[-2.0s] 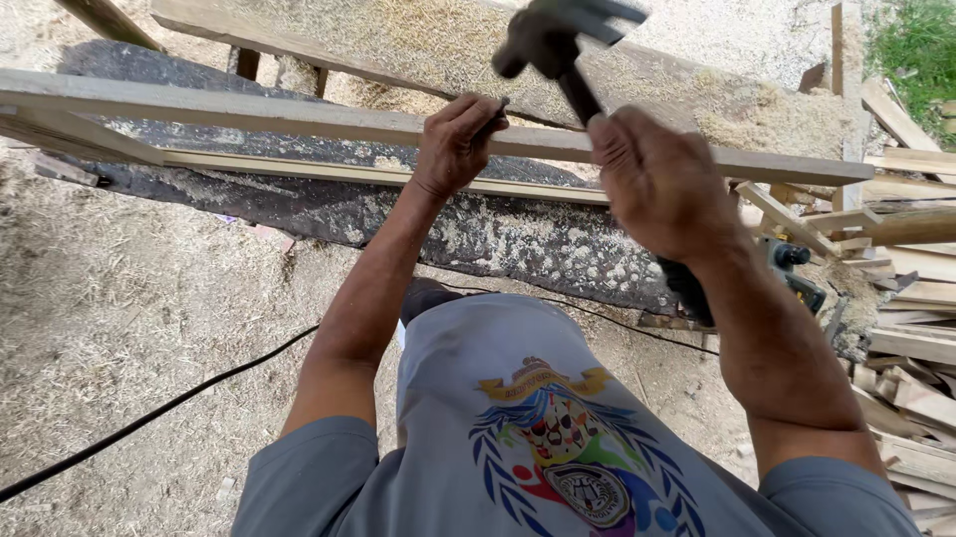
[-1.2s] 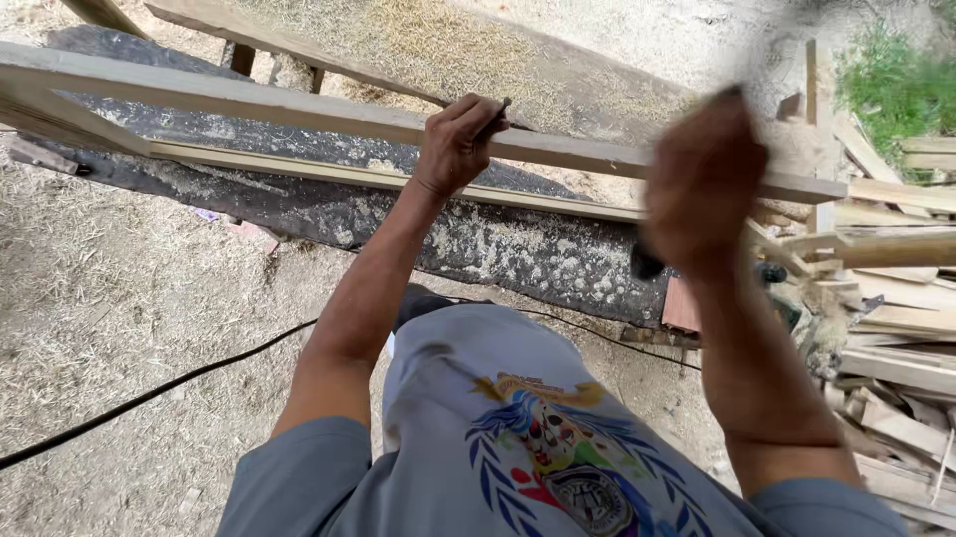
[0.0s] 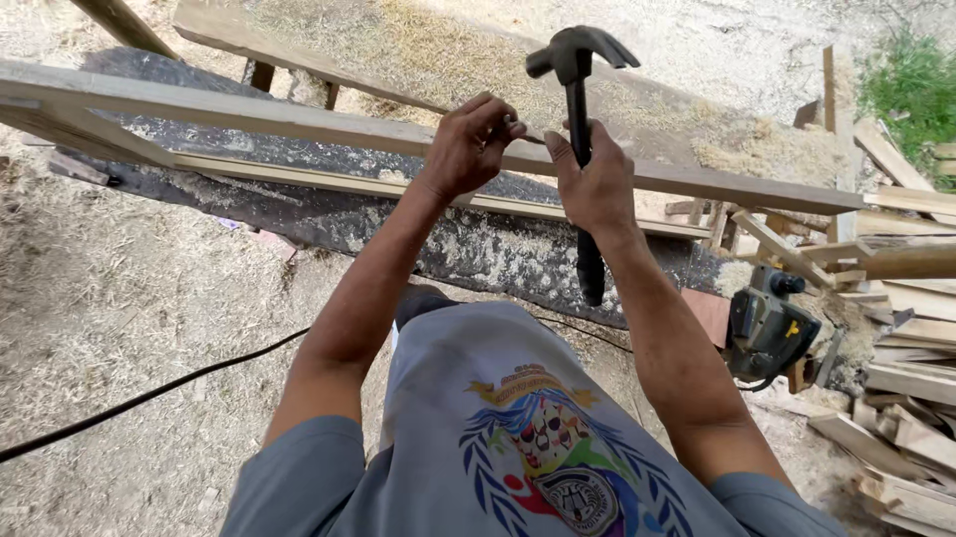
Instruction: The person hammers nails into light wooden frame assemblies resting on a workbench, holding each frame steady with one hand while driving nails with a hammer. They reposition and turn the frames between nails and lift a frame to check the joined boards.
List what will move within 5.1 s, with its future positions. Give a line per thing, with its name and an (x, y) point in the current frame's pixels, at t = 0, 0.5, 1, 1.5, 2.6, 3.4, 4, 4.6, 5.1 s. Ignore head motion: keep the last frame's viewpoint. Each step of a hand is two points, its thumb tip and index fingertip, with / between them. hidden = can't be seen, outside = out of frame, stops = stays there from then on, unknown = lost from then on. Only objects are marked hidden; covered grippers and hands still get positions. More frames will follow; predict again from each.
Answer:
black claw hammer: (578, 137) (570, 152) (583, 136) (602, 110) (629, 80) (498, 117) (557, 244) (554, 258) (544, 244)
light wooden frame: (485, 172) (491, 164) (518, 144) (515, 125) (518, 147) (468, 139) (472, 149) (490, 149) (500, 79)
left hand: (515, 125)/(505, 137) (515, 106)/(520, 108) (528, 92)/(534, 95) (517, 125)/(501, 76) (475, 121)/(405, 61) (439, 123)/(377, 67) (431, 128)/(439, 87) (457, 143)/(433, 107) (480, 80)/(444, 54)
right hand: (550, 138)/(569, 139) (542, 148)/(566, 149) (555, 133)/(581, 126) (570, 109)/(599, 114) (634, 87)/(620, 99) (493, 128)/(505, 142) (540, 248)/(552, 236) (543, 258)/(554, 257) (531, 242)/(539, 250)

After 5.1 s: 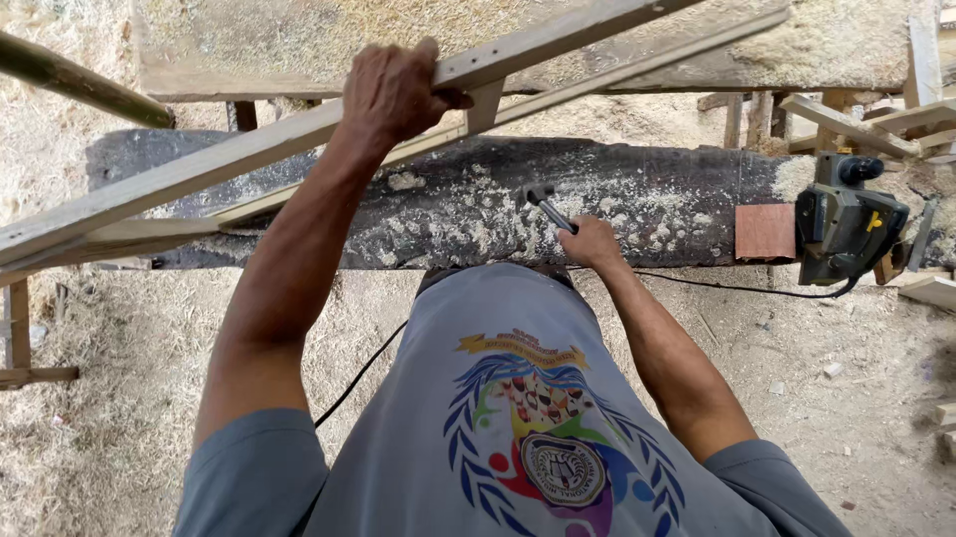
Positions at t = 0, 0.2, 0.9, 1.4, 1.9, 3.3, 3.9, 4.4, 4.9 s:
black claw hammer: (572, 230) (553, 211) (627, 188) (644, 191) (658, 178) (583, 131) (562, 131) (691, 152) (569, 112)
light wooden frame: (485, 95) (454, 75) (562, 90) (609, 67) (649, 23) (532, 82) (522, 68) (519, 75) (519, 75)
left hand: (466, 104)/(422, 89) (473, 75)/(441, 60) (518, 121)/(461, 109) (562, 87)/(506, 98) (630, 26)/(567, 50) (581, 29)/(548, 54) (573, 15)/(558, 15) (566, 11)/(543, 60) (562, 22)/(539, 68)
right hand: (558, 232)/(568, 235) (543, 215)/(554, 218) (621, 192)/(623, 193) (636, 193)/(637, 194) (652, 168)/(648, 179) (583, 133)/(583, 146) (556, 139)/(557, 149) (673, 158)/(649, 148) (569, 116)/(572, 136)

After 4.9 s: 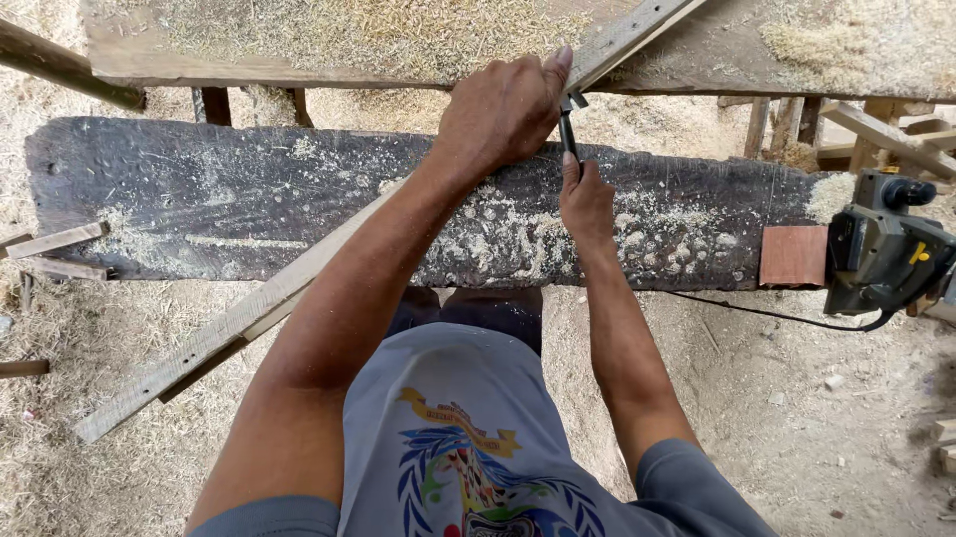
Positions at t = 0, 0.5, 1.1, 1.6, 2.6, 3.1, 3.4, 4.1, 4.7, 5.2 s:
black claw hammer: (571, 155) (597, 170) (577, 173) (570, 156) (600, 162) (579, 148) (588, 147) outside (780, 9) (706, 207)
light wooden frame: (508, 127) (501, 136) (501, 126) (506, 124) (508, 113) (507, 117) (520, 105) (623, 53) (643, 54) (682, 35)
left hand: (562, 66)/(532, 117) (566, 74)/(542, 114) (562, 75)/(541, 91) (566, 60)/(538, 104) (572, 51)/(542, 97) (576, 58)/(548, 106) (594, 36)/(556, 86) (599, 24)/(561, 86) (616, 30)/(562, 84) (634, 8)/(629, 22)
right hand: (570, 160)/(573, 180) (601, 183)/(590, 194) (573, 182)/(574, 194) (571, 158)/(574, 173) (586, 171)/(596, 163) (577, 153)/(577, 165) (585, 145)/(585, 159) outside (839, 25)/(820, 78) (714, 200)/(731, 209)

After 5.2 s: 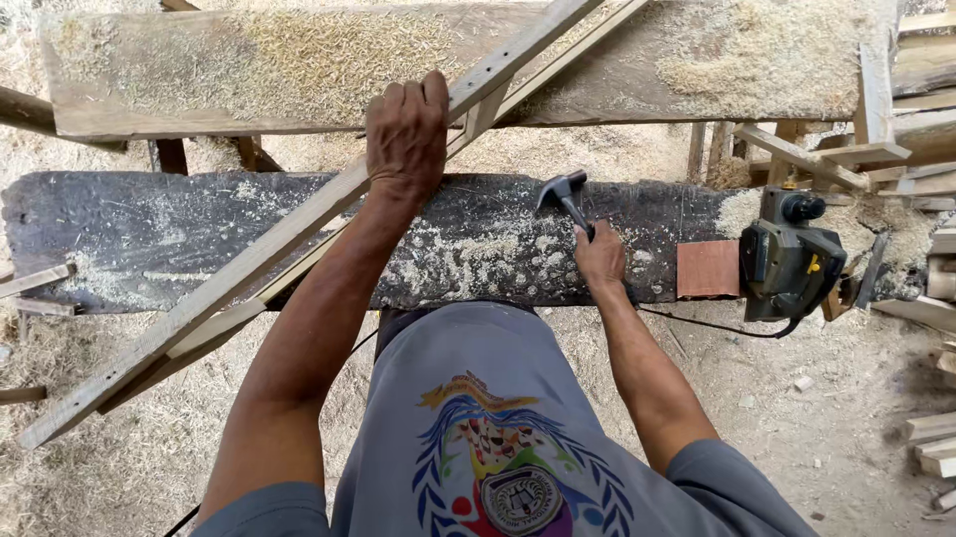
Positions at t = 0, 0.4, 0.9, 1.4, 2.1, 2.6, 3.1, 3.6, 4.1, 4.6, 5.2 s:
black claw hammer: (587, 230) (573, 248) (573, 248) (573, 248) (573, 248) (567, 254) (561, 260) (485, 294) (316, 227) (284, 198) (242, 192)
light wooden frame: (475, 110) (504, 130) (495, 148) (434, 198) (376, 237) (349, 234) (385, 223) (378, 221) (332, 239) stops
left hand: (435, 92)/(428, 105) (450, 125)/(447, 134) (384, 129)/(385, 124) (345, 157)/(332, 116) (316, 308)/(319, 299) (251, 237)/(260, 228) (345, 234)/(296, 219) (316, 217)/(293, 208) (280, 233)/(260, 237) (291, 234)/(268, 231) (264, 258)/(199, 253)
right hand: (574, 227)/(593, 233) (533, 183)/(565, 152) (476, 191)/(511, 146) (443, 257)/(476, 220) (390, 240)/(435, 241) (417, 180)/(430, 189) (557, 296)/(578, 272) (518, 314)/(466, 314) (61, 348)/(108, 270) outside/(65, 207) outside/(13, 235)

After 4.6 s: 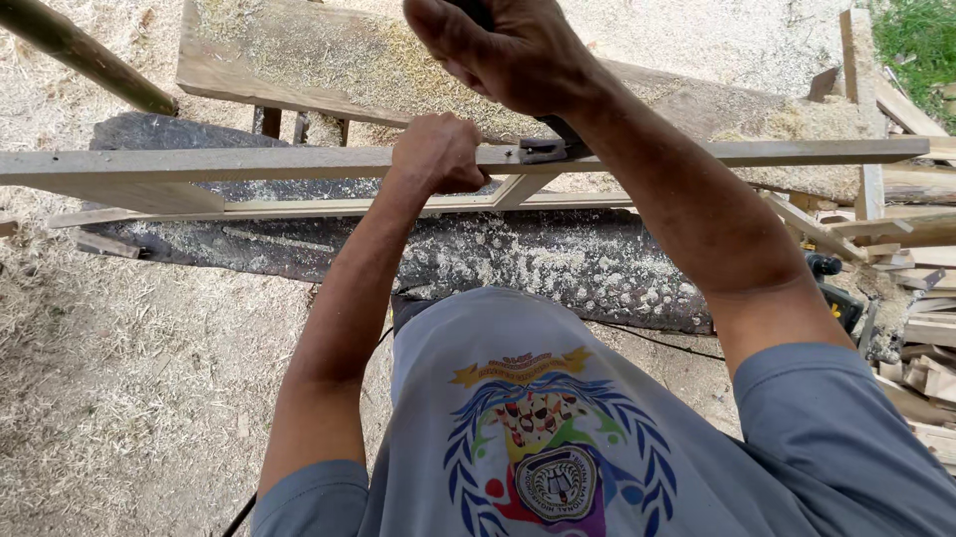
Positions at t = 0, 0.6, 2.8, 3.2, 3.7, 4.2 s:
black claw hammer: (550, 119) (527, 105) (441, 129) (460, 171) (656, 106) hidden
light wooden frame: (518, 183) (521, 182) (485, 206) (501, 201) (559, 187) (514, 193)
left hand: (477, 174)/(457, 168) (447, 191)/(384, 177) (255, 109)/(234, 177) (251, 116)/(242, 182) (295, 112)/(287, 168) (292, 90)/(290, 139)
right hand: (452, 25)/(462, 61) (405, 38)/(430, 69) (319, 45)/(361, 81) (317, 124)/(364, 140) (720, 81)/(713, 119) unknown

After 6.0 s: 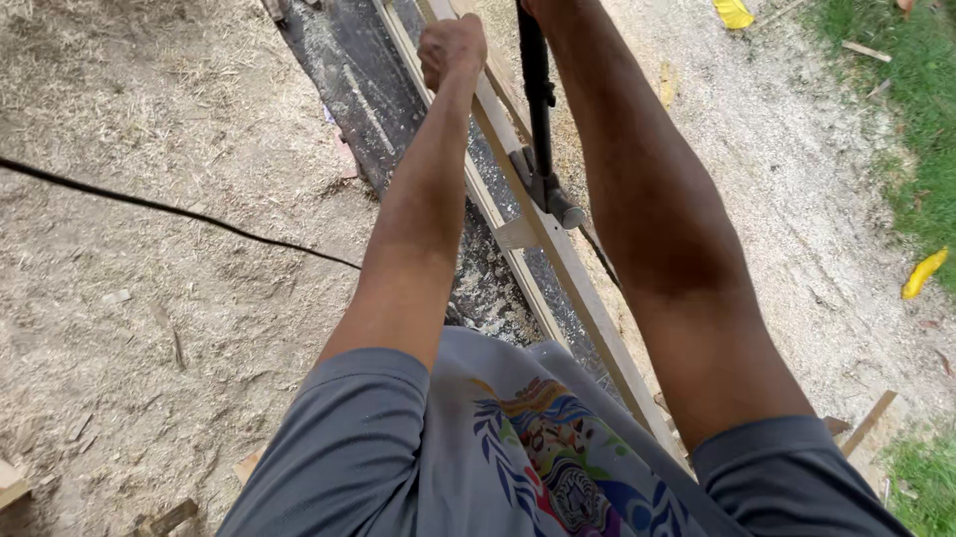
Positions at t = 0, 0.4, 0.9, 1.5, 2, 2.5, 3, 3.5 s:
black claw hammer: (536, 82) (602, 120) (666, 192) (765, 413) (739, 396) (516, 339) (477, 372) (450, 337)
light wooden frame: (523, 230) (532, 238) (534, 251) (532, 248) (529, 259) (514, 244) (505, 239) (492, 237)
left hand: (459, 19)/(461, 43) (484, 27)/(481, 43) (497, 44)/(492, 66) (489, 47)/(446, 40) (583, 175)/(576, 167) (564, 197)/(548, 195) (554, 181)/(522, 176) (545, 139)/(515, 126)
right hand: outside/(568, 10) outside/(644, 29) (786, 68)/(752, 129) (925, 520)/(901, 512) outside/(902, 511) (525, 322)/(520, 331) (475, 384)/(483, 379) (441, 380)/(448, 385)

